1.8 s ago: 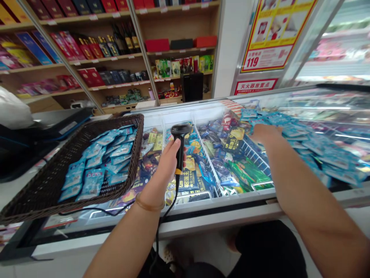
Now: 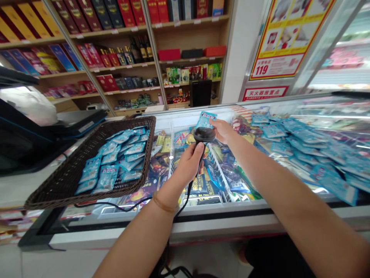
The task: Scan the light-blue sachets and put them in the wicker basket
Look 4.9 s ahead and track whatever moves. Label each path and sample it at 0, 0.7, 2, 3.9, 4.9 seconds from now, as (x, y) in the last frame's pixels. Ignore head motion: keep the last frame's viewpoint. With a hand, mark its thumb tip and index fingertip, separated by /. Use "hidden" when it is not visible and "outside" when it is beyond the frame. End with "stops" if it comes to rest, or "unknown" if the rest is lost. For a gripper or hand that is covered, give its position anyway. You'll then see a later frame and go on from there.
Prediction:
black handheld barcode scanner: (202, 141) (206, 142) (169, 138) (206, 143) (214, 144)
light-blue sachet: hidden hidden hidden (225, 128) (220, 119)
left hand: (205, 141)/(204, 152) (208, 143)/(206, 155) (167, 130)/(174, 140) (209, 145)/(207, 151) (215, 148)/(214, 153)
right hand: (204, 119)/(208, 121) (210, 118)/(212, 120) (180, 121)/(181, 123) (224, 125)/(226, 127) (221, 118)/(222, 123)

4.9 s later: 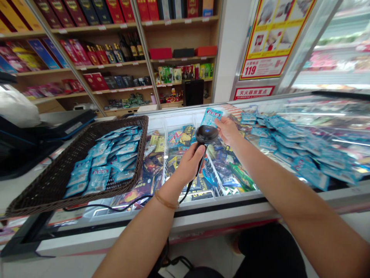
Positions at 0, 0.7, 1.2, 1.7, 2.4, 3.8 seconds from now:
black handheld barcode scanner: (205, 141) (149, 129) (181, 128) (188, 135) (191, 139) (200, 139)
left hand: (206, 145)/(205, 150) (149, 123)/(159, 135) (183, 122)/(185, 133) (192, 134)/(192, 142) (196, 138)/(194, 145) (201, 140)/(199, 148)

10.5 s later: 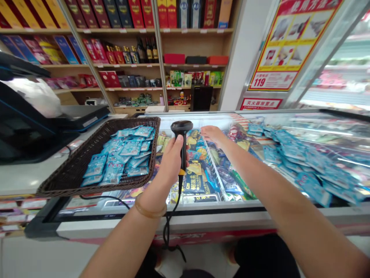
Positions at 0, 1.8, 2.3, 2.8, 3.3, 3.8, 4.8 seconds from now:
black handheld barcode scanner: (182, 137) (201, 144) (201, 144) (202, 144) (206, 145) (222, 149) (219, 147)
light-blue sachet: hidden (232, 147) (233, 141) (235, 134) (229, 138) (226, 130) (227, 130)
left hand: (184, 133)/(185, 142) (205, 145)/(201, 151) (205, 146)/(202, 152) (206, 147)/(203, 152) (210, 147)/(206, 153) (223, 154)/(220, 161) (220, 151)/(216, 156)
right hand: (201, 130)/(201, 130) (229, 148)/(224, 144) unknown

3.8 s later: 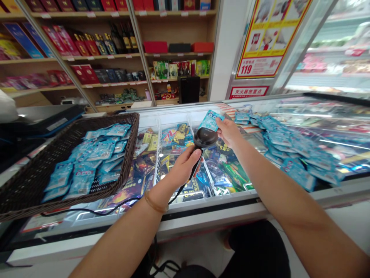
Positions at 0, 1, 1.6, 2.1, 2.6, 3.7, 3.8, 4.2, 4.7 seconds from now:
black handheld barcode scanner: (203, 144) (199, 142) (42, 160) (31, 167) (173, 129) (188, 136) (189, 137) (195, 138) (203, 141)
light-blue sachet: (211, 121) (212, 122) (129, 123) (119, 130) stops
light-blue sachet: hidden hidden hidden hidden hidden (211, 128) (212, 127) (215, 118) (211, 114)
left hand: (203, 149)/(202, 156) (199, 146)/(198, 151) (29, 150)/(62, 158) (18, 159)/(50, 161) (171, 121)/(176, 133) (191, 138)/(191, 142) (192, 138)/(192, 142) (197, 141)/(196, 147) (204, 149)/(203, 152)
right hand: (214, 115)/(211, 122) (214, 117)/(212, 122) (123, 114)/(128, 117) unknown

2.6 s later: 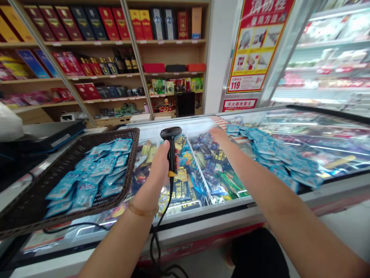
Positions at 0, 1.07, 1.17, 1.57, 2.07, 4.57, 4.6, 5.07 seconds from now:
black handheld barcode scanner: (171, 144) (184, 149) (185, 150) (190, 151) (197, 153) (174, 145) (173, 145) (175, 147)
light-blue sachet: hidden (207, 140) (207, 138) (208, 131) (204, 128) hidden hidden hidden
left hand: (169, 138)/(174, 147) (187, 151)/(187, 154) (188, 151)/(188, 154) (192, 154)/(192, 158) (198, 161)/(198, 163) (176, 142)/(176, 149) (176, 142)/(176, 149) (177, 145)/(178, 153)

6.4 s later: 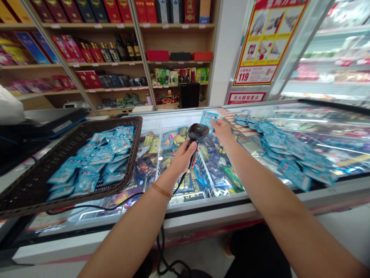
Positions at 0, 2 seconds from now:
black handheld barcode scanner: (197, 137) (70, 145)
left hand: (200, 142)/(197, 146) (63, 134)/(77, 143)
right hand: (208, 118)/(211, 125) (113, 130)/(115, 124)

